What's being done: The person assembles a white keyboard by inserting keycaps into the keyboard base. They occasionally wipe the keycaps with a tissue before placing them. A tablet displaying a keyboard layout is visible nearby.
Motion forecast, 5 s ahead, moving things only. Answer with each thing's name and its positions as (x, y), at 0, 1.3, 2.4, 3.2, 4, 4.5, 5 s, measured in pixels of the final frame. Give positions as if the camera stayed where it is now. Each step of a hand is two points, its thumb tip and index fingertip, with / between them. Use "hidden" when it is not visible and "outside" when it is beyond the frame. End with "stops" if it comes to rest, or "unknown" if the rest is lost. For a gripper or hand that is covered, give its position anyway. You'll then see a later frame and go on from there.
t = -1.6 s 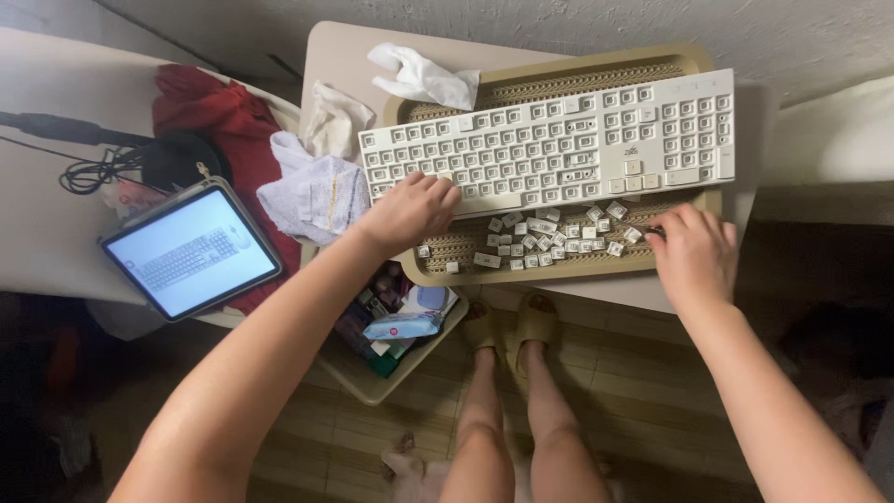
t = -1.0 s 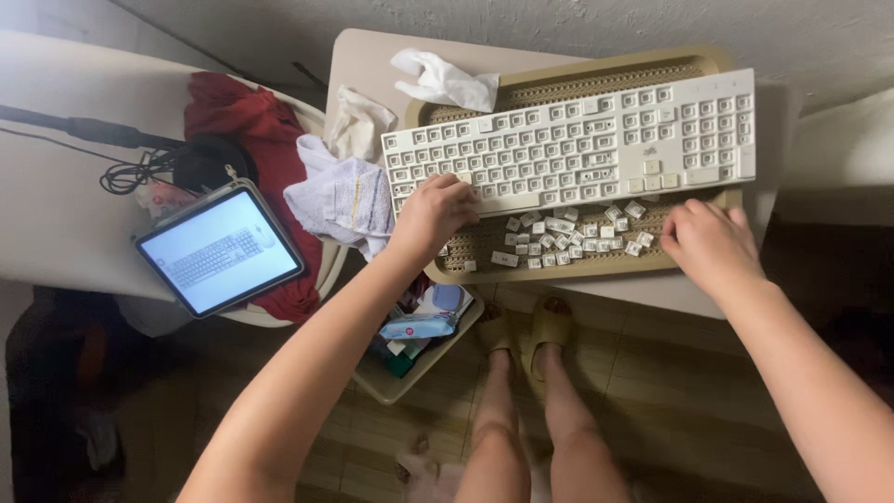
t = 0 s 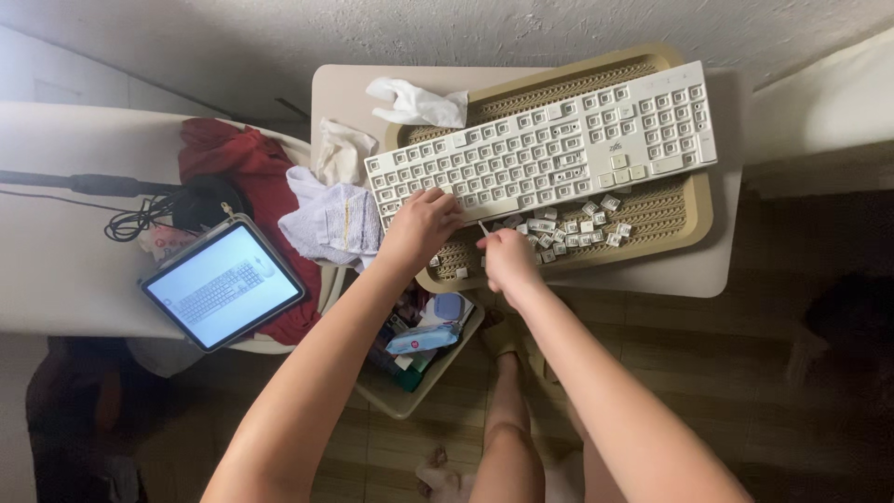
white space bar keycap: (486, 210) (482, 188) hidden (631, 218) stops
thin metal prying tool: (485, 231) hidden hidden (668, 223) stops
small white keycap: hidden hidden hidden (546, 222) (409, 240) (389, 244) (378, 237)
left hand: (459, 224)/(455, 213) (459, 209)/(452, 205) (565, 251)/(570, 234) (547, 243)/(535, 212) (407, 246)/(386, 248) (366, 258)/(353, 241) (348, 253)/(338, 243)
right hand: (491, 236)/(482, 247) (523, 247)/(521, 246) (621, 219)/(629, 204) (566, 215)/(550, 225) (432, 227)/(420, 245) (413, 232)/(415, 250) (400, 239)/(402, 241)

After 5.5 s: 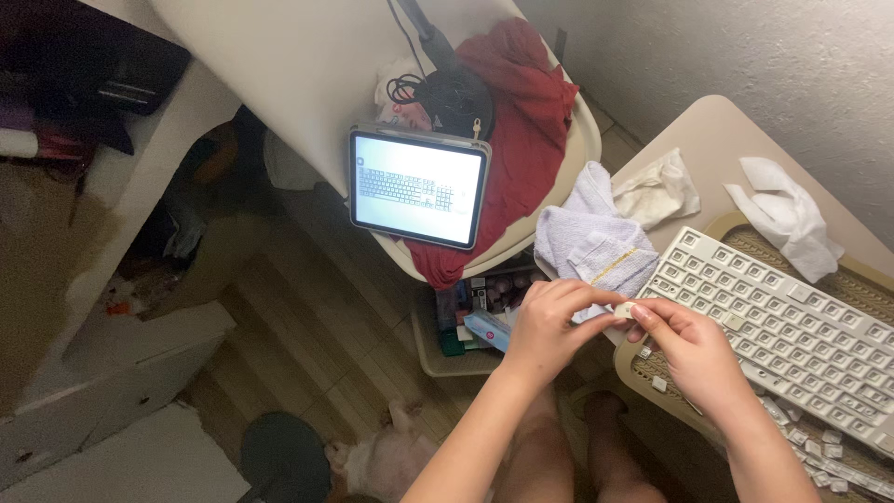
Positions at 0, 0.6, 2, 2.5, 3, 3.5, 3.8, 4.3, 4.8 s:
small white keycap: (624, 310) (691, 358) hidden hidden hidden hidden hidden hidden hidden
left hand: (618, 320)/(615, 301) (641, 340)/(647, 322) (697, 413)/(709, 398) (705, 416)/(718, 408) (701, 418)/(718, 404) (676, 404)/(689, 393) (688, 416)/(702, 392) (680, 397)/(688, 382) (680, 387)/(681, 373)
right hand: (639, 314)/(621, 311) (712, 365)/(702, 360) (762, 479)/(759, 463) (745, 454)/(739, 438) (731, 430)/(735, 416) (713, 425)/(726, 420) (712, 421)/(718, 421) (698, 416)/(710, 405) (712, 404)/(703, 404)

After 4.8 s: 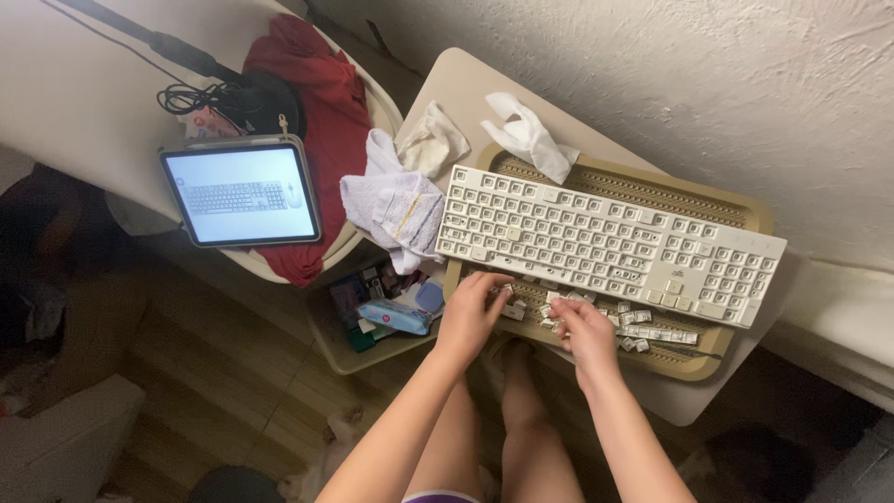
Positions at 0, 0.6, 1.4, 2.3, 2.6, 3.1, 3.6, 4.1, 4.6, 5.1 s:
white tissue: (529, 137) (529, 137) (494, 211) (515, 180) (504, 233) (547, 279) (555, 304) (532, 276) (537, 267) (540, 274)
small white keycap: (504, 289) (509, 263) hidden hidden hidden hidden hidden hidden hidden hidden
left hand: (508, 294)/(506, 281) (502, 267)/(510, 250) (492, 234)/(510, 223) (505, 215)/(521, 203) (511, 265)/(529, 261) (552, 311)/(559, 319) (549, 319)/(558, 327) (537, 299)/(545, 309) (535, 288)/(550, 290) (538, 296)/(554, 299)
right hand: (556, 301)/(552, 304) (535, 268)/(526, 272) (500, 251)/(503, 219) (500, 225)/(502, 209) (512, 270)/(511, 243) (570, 318)/(568, 297) (576, 332)/(569, 313) (562, 313)/(559, 291) (557, 292)/(552, 276) (557, 299)/(559, 282)

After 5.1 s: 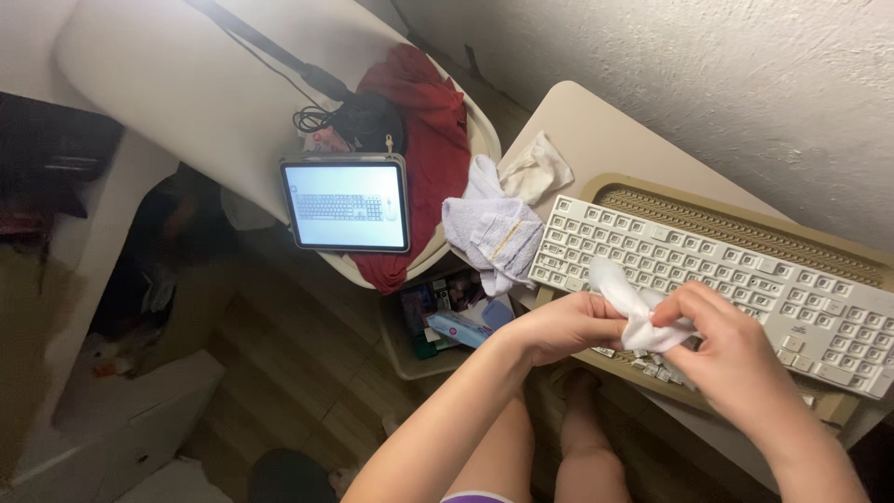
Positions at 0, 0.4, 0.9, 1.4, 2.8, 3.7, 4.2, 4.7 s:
white tissue: (636, 310) (633, 316) (649, 281) (633, 166) (658, 183) stops
small white keycap: hidden hidden hidden (509, 237) (471, 247) hidden hidden hidden
left hand: (630, 333)/(646, 337) (627, 333)/(641, 339) (585, 281)/(607, 278) (496, 237)/(512, 227) (462, 248)/(476, 240) (490, 258)/(505, 251) (496, 259)/(509, 250) (508, 256)/(527, 253)
right hand: (656, 339)/(659, 321) (652, 339)/(647, 321) (675, 265)/(672, 261) (649, 167)/(654, 152) (494, 251)/(494, 235) (496, 259)/(503, 249) (506, 261)/(512, 251) (519, 260)/(523, 250)

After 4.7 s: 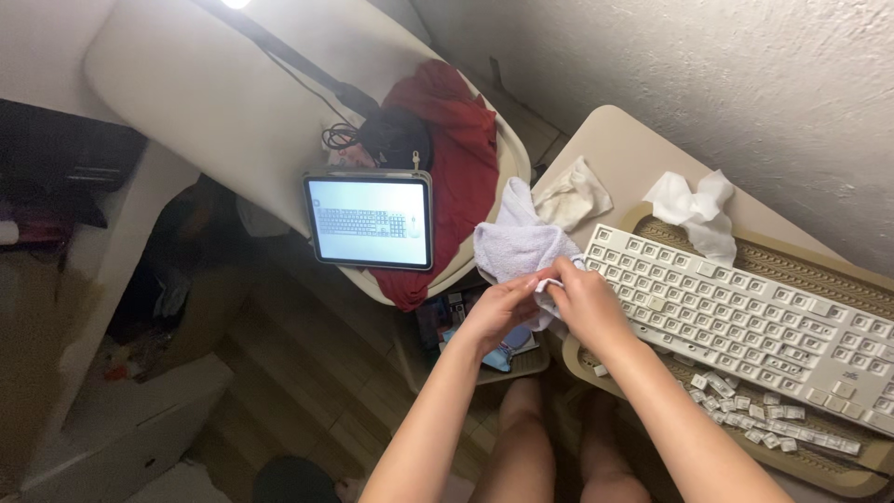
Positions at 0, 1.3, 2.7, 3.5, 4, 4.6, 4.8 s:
small white keycap: hidden hidden (683, 350) (688, 360) (685, 356) (688, 341) (688, 332)
left hand: (534, 279)/(552, 276) (510, 271)/(516, 268) (606, 325)/(618, 282) (620, 327)/(636, 285) (619, 321)/(637, 286) (613, 333)/(629, 280) (610, 335)/(627, 279)
right hand: (547, 284)/(550, 274) (560, 297)/(565, 264) (681, 361)/(696, 351) (686, 370)/(703, 359) (685, 366)/(698, 355) (687, 352)/(699, 344) (688, 344)/(701, 335)

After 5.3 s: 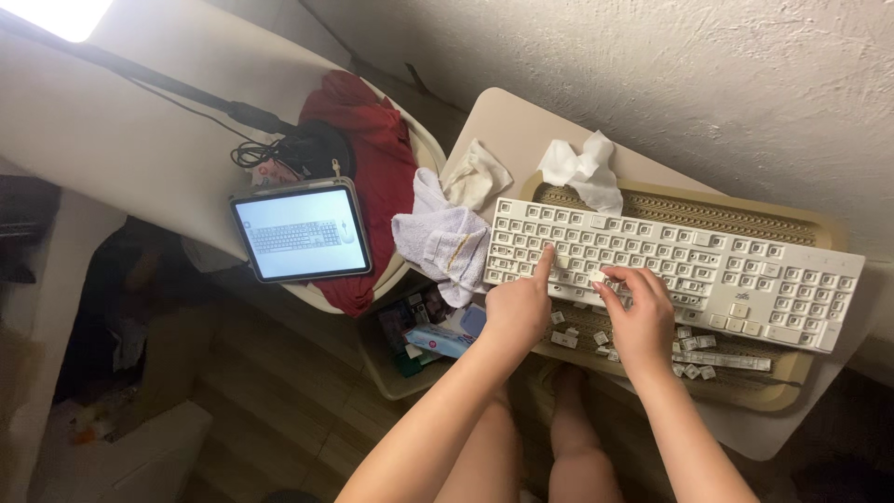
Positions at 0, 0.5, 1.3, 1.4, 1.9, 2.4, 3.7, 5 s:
small white keycap: (596, 277) (581, 252) (581, 250) (580, 251) (581, 255) (581, 253) (608, 279) (616, 275)
left hand: (536, 300)/(543, 244) (553, 280)/(561, 251) (577, 258)/(575, 249) (577, 257)/(574, 247) (573, 259)/(571, 250) (575, 259)/(569, 251) (509, 290)/(515, 246) (530, 297)/(544, 245)
right hand: (596, 284)/(608, 274) (583, 262)/(591, 253) (588, 263)/(590, 247) (588, 261)/(591, 247) (588, 267)/(591, 253) (584, 270)/(587, 248) (603, 288)/(618, 275) (615, 284)/(629, 274)

